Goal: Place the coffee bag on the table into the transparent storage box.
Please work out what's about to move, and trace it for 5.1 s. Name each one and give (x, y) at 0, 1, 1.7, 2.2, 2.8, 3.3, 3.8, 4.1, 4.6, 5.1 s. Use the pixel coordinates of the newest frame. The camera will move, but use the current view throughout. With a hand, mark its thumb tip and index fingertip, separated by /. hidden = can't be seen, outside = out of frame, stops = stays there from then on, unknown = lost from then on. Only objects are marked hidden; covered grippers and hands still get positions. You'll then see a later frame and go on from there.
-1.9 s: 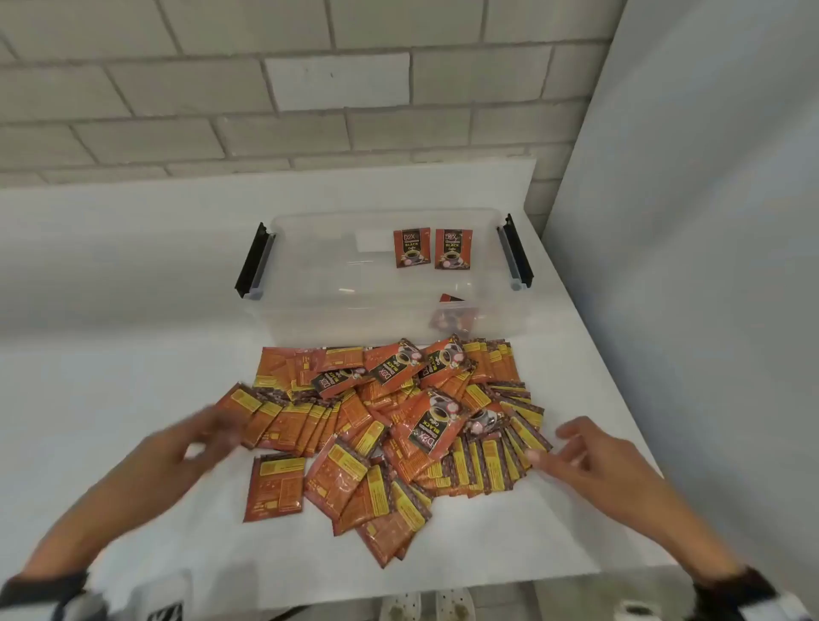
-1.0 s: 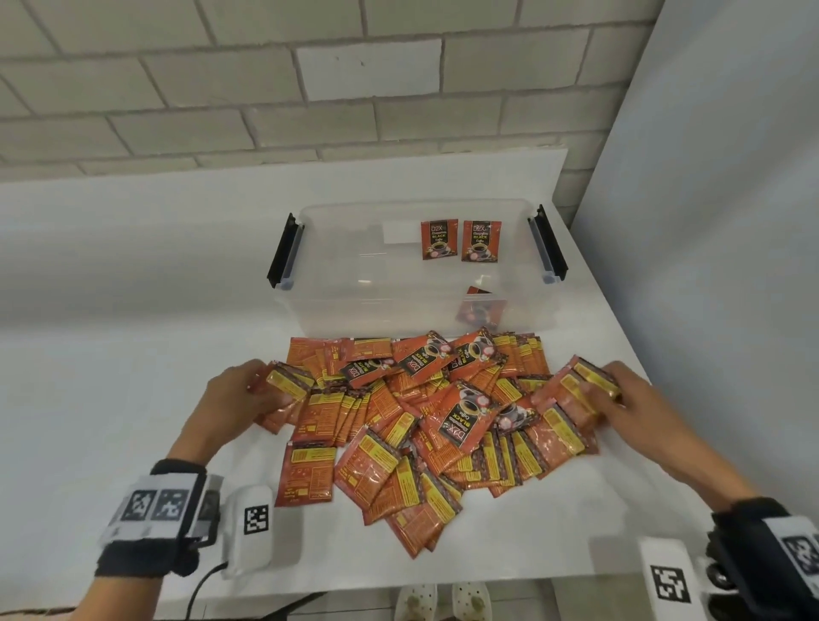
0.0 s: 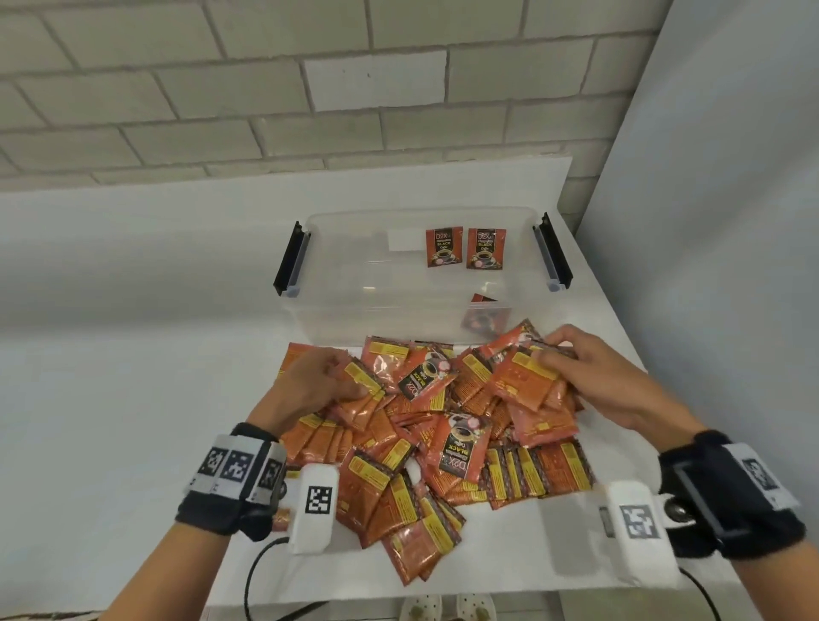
bunch of orange coffee sachets: (354, 391) (300, 358) (260, 341) (320, 357) (314, 350) (404, 250) (399, 288) stops
bunch of orange coffee sachets: (527, 371) (556, 377) (618, 447) (583, 376) (558, 381) (466, 258) (459, 290) stops
bunch of orange coffee sachets: hidden hidden hidden hidden hidden hidden hidden (396, 370) (395, 368) (355, 383)
bunch of orange coffee sachets: hidden hidden hidden hidden hidden hidden hidden hidden (567, 384) (473, 379)
left hand: (368, 389)/(358, 377) (306, 351)/(292, 340) (246, 333)/(227, 316) (317, 347)/(311, 348) (311, 336)/(297, 326) (405, 245)/(397, 236) (389, 281)/(379, 248) (385, 320)/(399, 304) (417, 357)/(405, 350) (365, 376)/(358, 362)
right hand: (531, 349)/(533, 352) (559, 352)/(562, 346) (596, 408)/(599, 407) (578, 344)/(576, 339) (538, 353)/(535, 361) (468, 252)/(467, 246) (468, 279)/(467, 264) (548, 326)/(549, 323) (552, 377)/(566, 377) (459, 381)/(461, 366)

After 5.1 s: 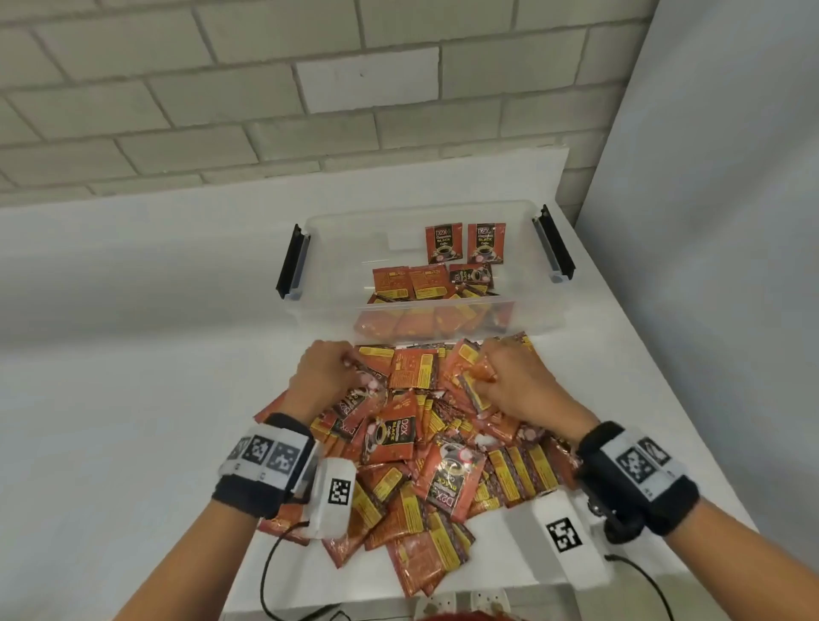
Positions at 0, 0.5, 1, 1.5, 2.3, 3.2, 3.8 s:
bunch of orange coffee sachets: (362, 384) (364, 367) (342, 359) (314, 423) (368, 378) (398, 248) (400, 287)
bunch of orange coffee sachets: (480, 375) (533, 362) (558, 352) (576, 434) (553, 401) (490, 243) (451, 280)
left hand: (372, 377)/(364, 363) (379, 364)/(338, 339) (353, 346)/(342, 350) (325, 398)/(308, 405) (372, 355)/(361, 353) (396, 228)/(388, 228) (408, 283)/(397, 250)
right hand: (466, 378)/(468, 363) (532, 364)/(538, 351) (556, 353)/(559, 342) (560, 437)/(573, 424) (539, 407)/(537, 394) (482, 238)/(477, 239) (471, 272)/(464, 254)

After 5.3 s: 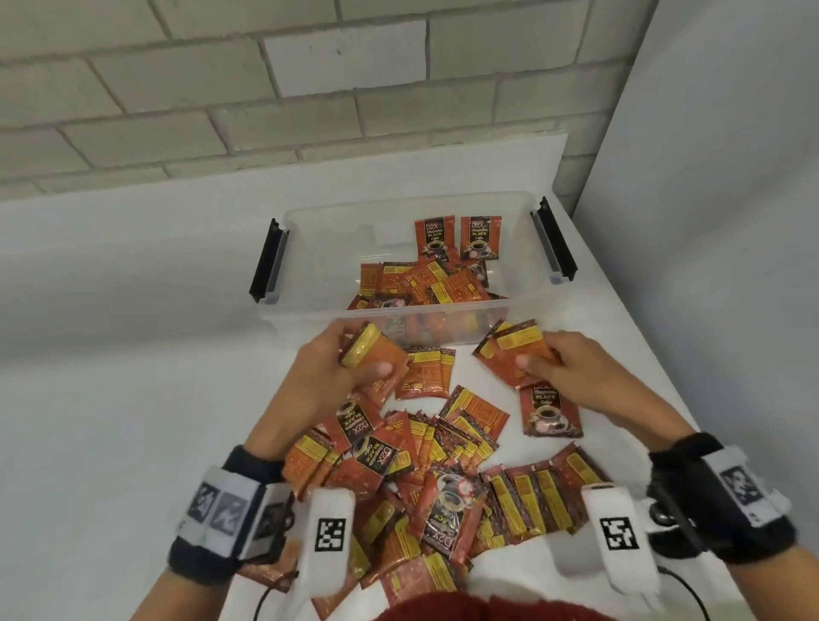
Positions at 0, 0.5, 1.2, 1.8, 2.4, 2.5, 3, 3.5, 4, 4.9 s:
bunch of orange coffee sachets: (375, 360) (354, 406) (343, 388) (284, 424) (293, 410) (303, 372) (387, 247) (389, 287) stops
bunch of orange coffee sachets: (516, 352) (535, 391) (528, 365) (600, 414) (594, 451) (590, 413) (467, 237) (449, 274) stops
bunch of orange coffee sachets: hidden hidden hidden hidden hidden hidden (303, 446) (303, 446) (310, 428) (282, 543)
bunch of orange coffee sachets: hidden hidden hidden hidden hidden hidden (522, 491) (522, 491) (522, 487) (484, 515)
left hand: (391, 362)/(377, 335) (372, 413)/(358, 400) (355, 388)/(331, 361) (301, 414)/(293, 422) (309, 398)/(294, 389) (320, 367)/(308, 355) (408, 251)/(400, 247) (405, 281)/(391, 245) (331, 445)/(302, 392) (303, 563)/(274, 498)
right hand: (515, 357)/(508, 355) (531, 414)/(538, 378) (517, 380)/(534, 346) (586, 431)/(579, 398) (574, 468)/(583, 441) (572, 429)/(576, 400) (458, 248)/(464, 236) (467, 263)/(467, 244) (505, 526)/(510, 428) (487, 533)/(475, 479)

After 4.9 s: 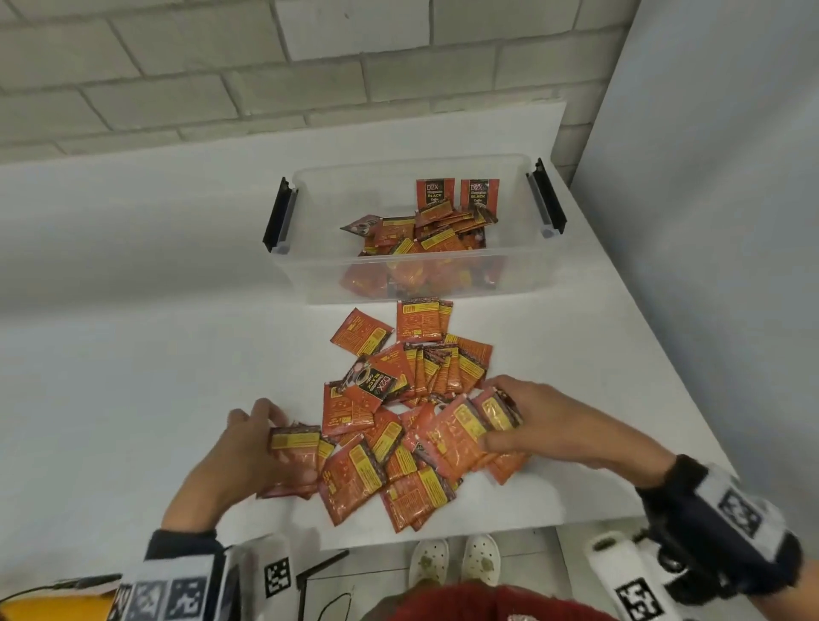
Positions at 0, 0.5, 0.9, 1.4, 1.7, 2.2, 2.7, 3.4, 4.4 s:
bunch of orange coffee sachets: (294, 458) (327, 379) (388, 351) (368, 323) (375, 322) (398, 322) (402, 181) (411, 233) (411, 233)
bunch of orange coffee sachets: (475, 433) (506, 380) (446, 371) (495, 339) (443, 344) (471, 347) (489, 196) (468, 226) (468, 226)
bunch of orange coffee sachets: hidden hidden hidden hidden hidden hidden (437, 326) (437, 326) (455, 335)
left hand: (313, 478)/(287, 426) (354, 391)/(320, 359) (403, 358)/(395, 328) (375, 312)/(355, 295) (385, 312)/(359, 304) (412, 318)/(400, 314) (408, 171)/(399, 170) (401, 229)/(403, 194) (372, 309)/(359, 314)
right hand: (476, 447)/(468, 404) (506, 388)/(512, 366) (442, 380)/(452, 333) (496, 338)/(496, 331) (435, 341)/(435, 338) (466, 349)/(463, 345) (491, 193)/(487, 184) (484, 199)/(482, 176) (444, 329)/(449, 316)

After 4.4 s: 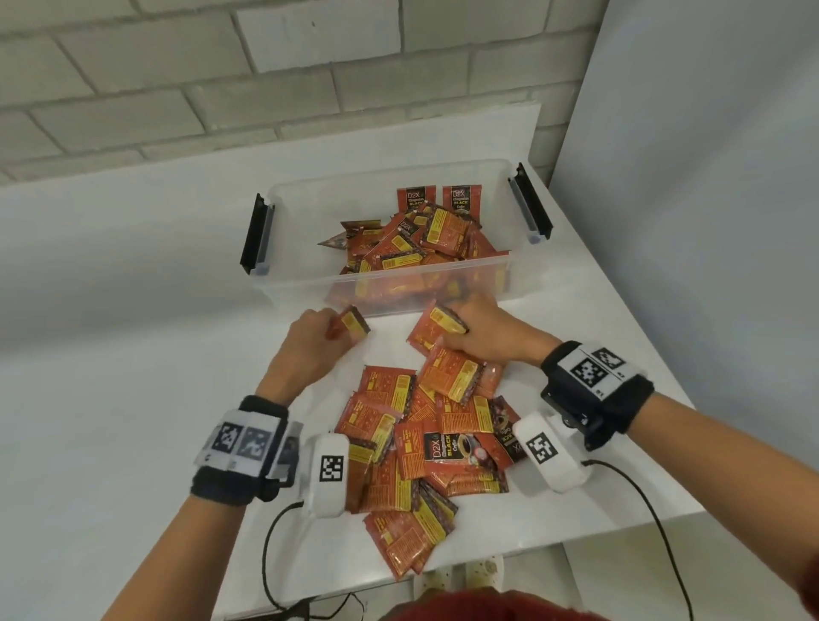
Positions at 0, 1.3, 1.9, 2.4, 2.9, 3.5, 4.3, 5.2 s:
bunch of orange coffee sachets: (349, 325) (350, 460) (358, 430) (374, 339) (390, 202) (383, 261) stops
bunch of orange coffee sachets: (448, 348) (521, 389) (458, 386) (465, 337) (453, 211) (435, 229) stops
bunch of orange coffee sachets: hidden hidden hidden hidden (420, 397) (420, 397) (418, 380) (374, 379)
bunch of orange coffee sachets: hidden hidden hidden (513, 427) (513, 427) (513, 427) (532, 417) (493, 381)
left hand: (360, 329)/(347, 334) (368, 478)/(352, 453) (373, 436)/(358, 416) (386, 348)/(374, 321) (404, 208)/(392, 195) (393, 238)/(364, 176) (416, 379)/(414, 363) (380, 383)/(380, 373)
right hand: (436, 343)/(440, 329) (495, 384)/(508, 371) (442, 374)/(450, 366) (454, 323)/(443, 305) (445, 194)/(452, 196) (447, 209)/(463, 172) (512, 432)/(514, 393) (492, 402)/(488, 383)

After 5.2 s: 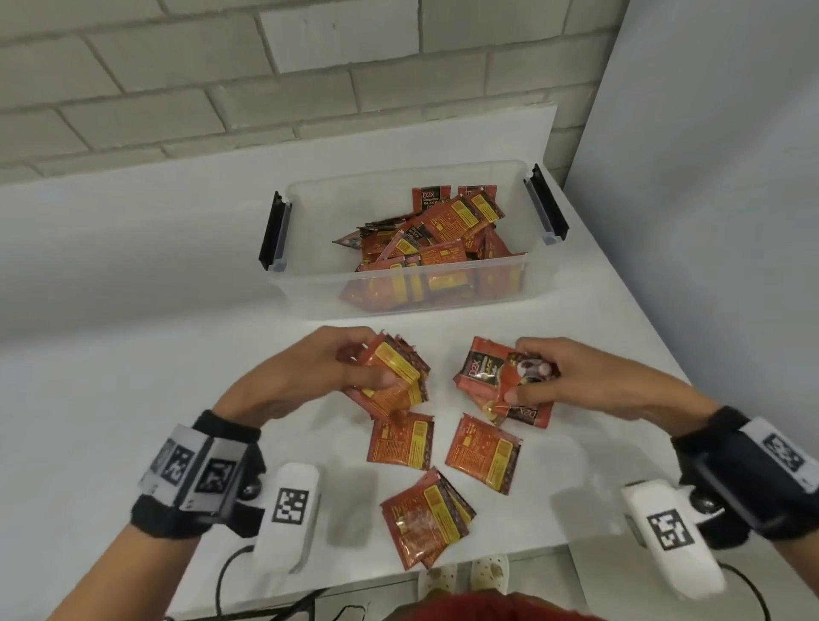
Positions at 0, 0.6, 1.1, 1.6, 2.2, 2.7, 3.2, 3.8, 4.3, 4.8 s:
bunch of orange coffee sachets: (389, 375) (409, 418) (408, 224) (407, 226) (398, 231) stops
bunch of orange coffee sachets: (507, 380) (482, 431) (496, 222) (468, 225) (468, 232) (468, 232) (468, 232) hidden hidden hidden
small stack of orange coffee sachets: (427, 519) (427, 519) (427, 519) (427, 519) (422, 458) (452, 369) (472, 195) (531, 274) stops
single orange coffee sachet: (401, 439) (401, 439) (401, 439) (401, 439) (410, 372) (412, 358) (396, 331) (399, 339) (517, 417) (518, 433)
left hand: (395, 379)/(395, 369) (410, 421)/(405, 413) (413, 231)/(413, 218) (406, 227)/(393, 200) (409, 374)/(421, 327) (420, 320)/(433, 323) (306, 221)/(257, 215) (312, 250)/(293, 241) (351, 298)/(323, 288) (358, 311)/(327, 300)
right hand: (505, 401)/(501, 382) (481, 443)/(493, 414) (497, 237)/(492, 215) (463, 217)/(482, 186) (425, 479)/(418, 418) (446, 386)/(456, 363) (461, 206)/(479, 188) (405, 364)/(391, 324) (513, 367)/(503, 370) (509, 453)/(523, 414)

